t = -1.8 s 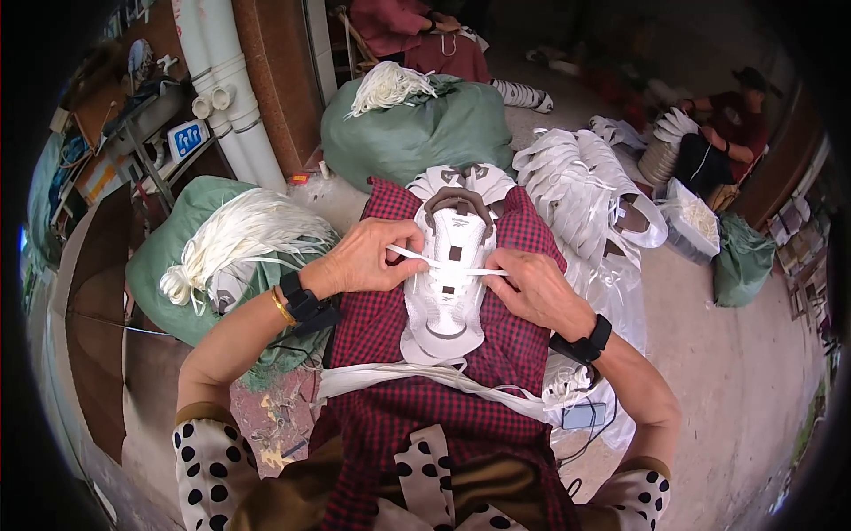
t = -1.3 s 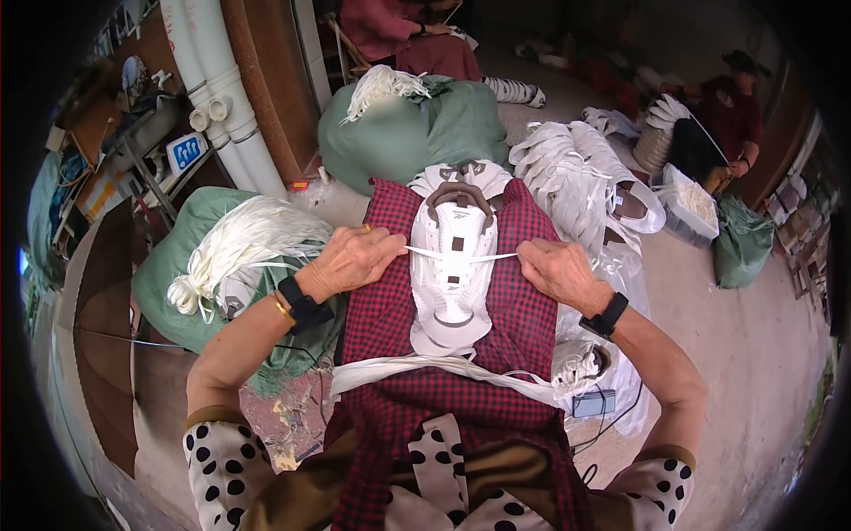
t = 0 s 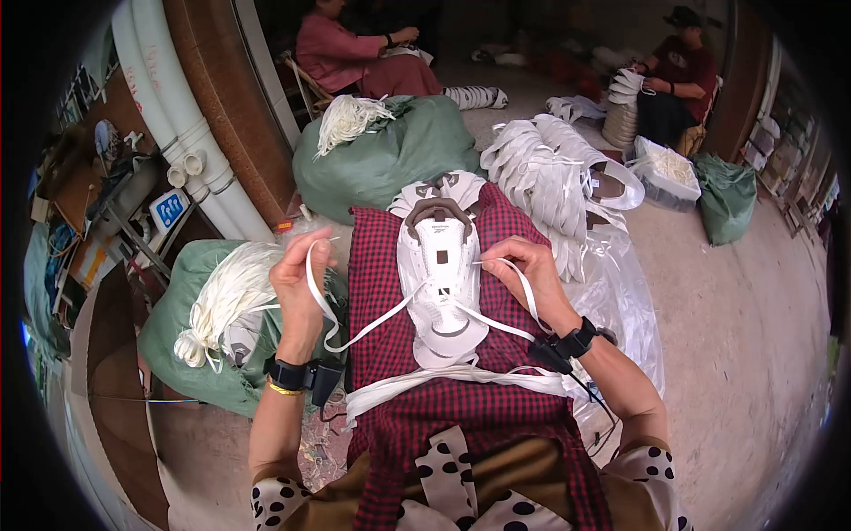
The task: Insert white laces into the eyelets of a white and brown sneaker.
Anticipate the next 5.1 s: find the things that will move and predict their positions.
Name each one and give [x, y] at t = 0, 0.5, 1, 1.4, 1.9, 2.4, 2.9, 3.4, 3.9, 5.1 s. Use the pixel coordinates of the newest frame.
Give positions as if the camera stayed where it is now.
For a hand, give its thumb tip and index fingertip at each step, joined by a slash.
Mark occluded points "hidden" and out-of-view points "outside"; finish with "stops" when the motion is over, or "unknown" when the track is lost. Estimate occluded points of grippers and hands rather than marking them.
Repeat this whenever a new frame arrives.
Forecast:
white shoelace: [443, 292] [446, 293] [445, 291] [445, 293] [453, 296] [437, 301] [448, 289] [449, 296] [459, 301] [463, 308]
left hand: [326, 242]/[329, 228] [407, 265]/[408, 255] [409, 268]/[410, 259] [411, 264]/[411, 257] [415, 270]/[414, 261] [392, 256]/[385, 216] [404, 223]/[419, 214] [446, 231]/[441, 242] [428, 255]/[426, 253] [434, 263]/[433, 260]
right hand: [488, 264]/[487, 262] [478, 264]/[482, 258] [471, 266]/[471, 254] [495, 241]/[484, 236] [432, 262]/[427, 245] [406, 262]/[407, 245] [507, 212]/[510, 205] [473, 229]/[465, 213] [437, 235]/[450, 216] [482, 146]/[479, 120]

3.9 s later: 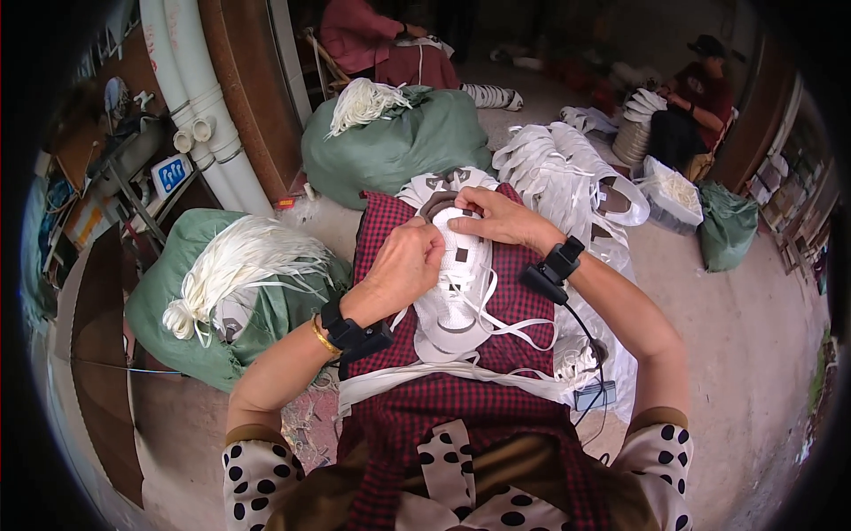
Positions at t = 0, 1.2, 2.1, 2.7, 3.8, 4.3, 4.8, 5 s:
white shoelace: [465, 297] [467, 305] [475, 305] [477, 309] [479, 301] [476, 300] [475, 298] [459, 281]
left hand: [440, 248]/[438, 246] [444, 257]/[443, 254] [447, 258]/[448, 255] [446, 259]/[444, 255] [466, 256]/[469, 250] [463, 262]/[468, 260] [468, 262]/[467, 264] [422, 243]/[420, 248]
right hand: [450, 229]/[464, 212] [504, 147]/[503, 121] [471, 262]/[468, 248] [477, 253]/[478, 245] [507, 264]/[504, 263] [493, 263]/[496, 262] [485, 269]/[493, 247] [493, 276]/[500, 253]

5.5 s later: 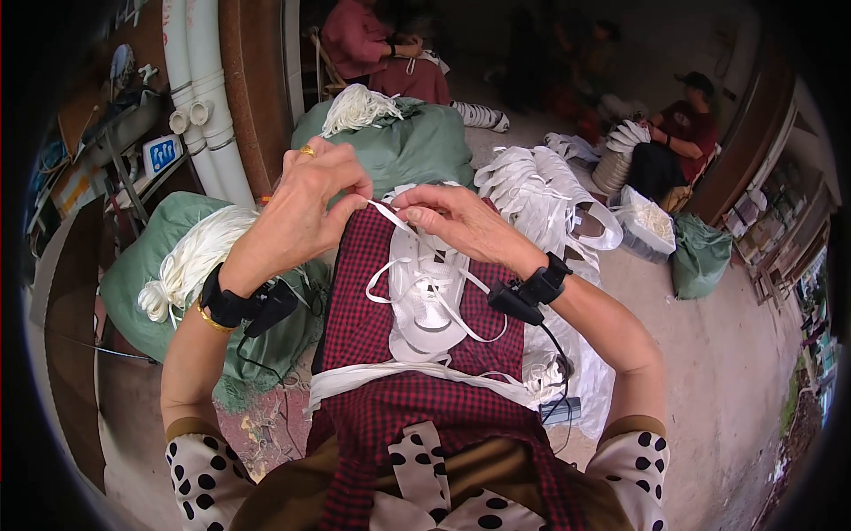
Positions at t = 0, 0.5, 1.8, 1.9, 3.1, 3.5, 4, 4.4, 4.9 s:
white shoelace: [429, 276] [436, 277] [434, 291] [435, 293] [426, 282] [429, 283] [432, 286] [435, 252] [432, 268]
left hand: [357, 203]/[356, 194] [442, 226]/[445, 220] [420, 250]/[416, 249] [417, 253]/[413, 253] [387, 230]/[382, 232] [409, 229]/[416, 221] [413, 222]/[424, 210] [248, 177]/[251, 167] [384, 253]/[387, 239]
right hand: [411, 208]/[404, 205] [484, 213]/[472, 231] [447, 260]/[446, 257] [446, 260]/[445, 257] [434, 254]/[440, 247] [448, 246]/[441, 228] [467, 250]/[465, 248] [559, 217]/[561, 219] [473, 274]/[466, 258]

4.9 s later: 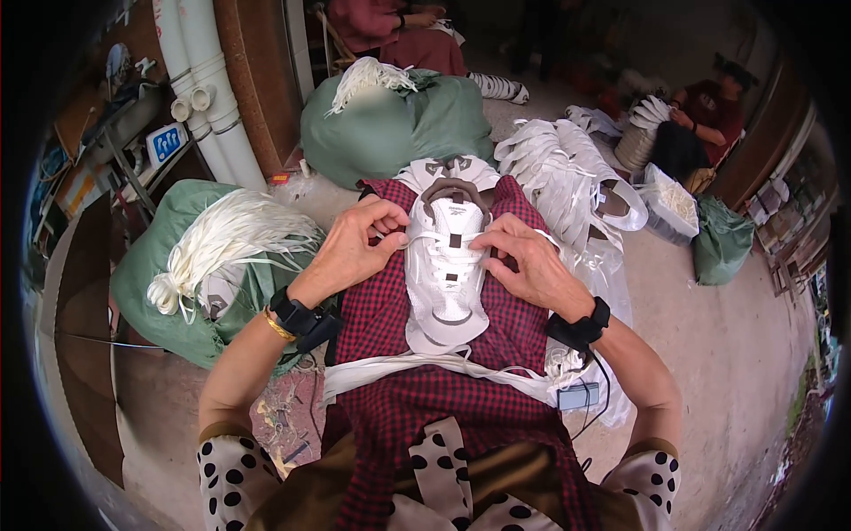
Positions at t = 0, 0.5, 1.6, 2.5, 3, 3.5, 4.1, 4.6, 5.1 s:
left hand: [397, 239]/[400, 224] [423, 264]/[426, 253] [420, 252]/[425, 231] [385, 215]/[371, 233] [409, 248]/[408, 230] [418, 235]/[414, 225] [261, 206]/[261, 202] [198, 205]/[199, 203] [204, 209]/[203, 209]
right hand: [493, 261]/[486, 244] [473, 252]/[473, 237] [500, 216]/[505, 214] [493, 244]/[476, 224] [497, 255]/[496, 240] [504, 245]/[518, 243] [617, 271]/[621, 267] [528, 260]/[524, 239] [569, 261]/[574, 264]

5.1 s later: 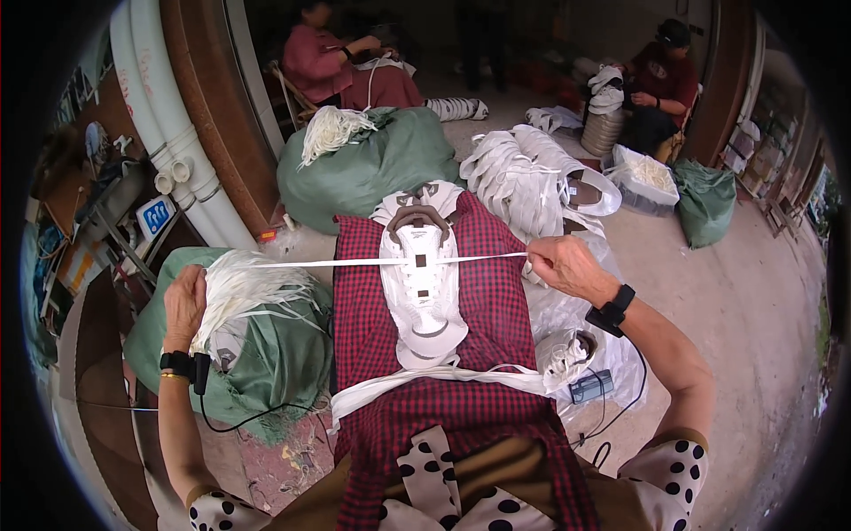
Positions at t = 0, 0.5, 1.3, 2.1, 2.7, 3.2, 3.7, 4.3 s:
white shoelace: [420, 263] [418, 271] [422, 266] [426, 274] stops
left hand: [200, 274]/[199, 274] [191, 281]/[190, 283] [270, 240]/[271, 229] [391, 260]/[393, 253] [392, 261]/[394, 254] [395, 258]/[405, 246] [410, 264]/[404, 255] [408, 258]/[402, 254]
right hand: [539, 259]/[546, 260] [633, 283]/[632, 280] [560, 223]/[558, 220] [453, 262]/[459, 257] [448, 258]/[447, 238] [456, 266]/[446, 246] [452, 245]/[444, 258] [426, 202]/[430, 214]

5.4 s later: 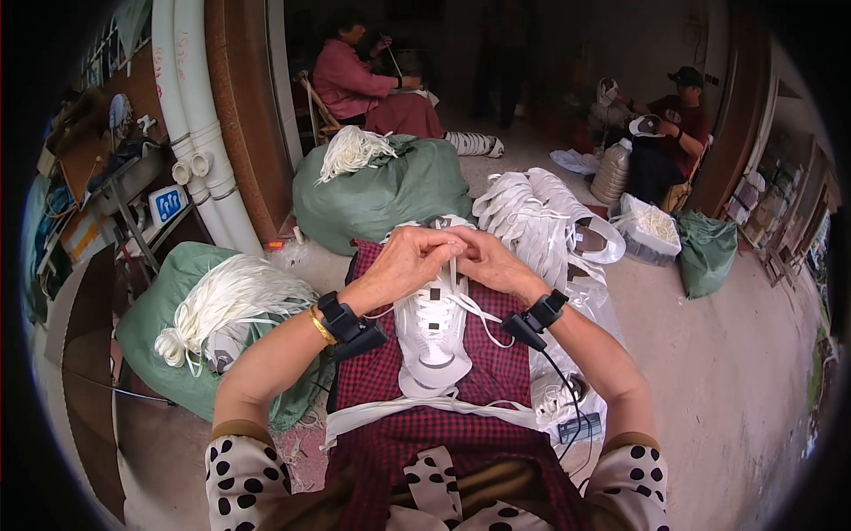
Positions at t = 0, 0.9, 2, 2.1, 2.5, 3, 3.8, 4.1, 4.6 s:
left hand: [456, 251]/[462, 249] [312, 214]/[324, 214] [362, 278]/[362, 275] [346, 278]/[347, 286] [378, 290]/[385, 267] [325, 281]/[333, 272] [431, 265]/[439, 261] [444, 281]/[449, 280] [407, 249]/[410, 249]
right hand: [454, 263]/[443, 252] [549, 245]/[535, 253] [517, 281]/[514, 274] [533, 278]/[531, 272] [559, 280]/[558, 275] [583, 273]/[581, 267] [467, 282]/[468, 281] [460, 286]/[460, 277] [459, 281]/[456, 274]

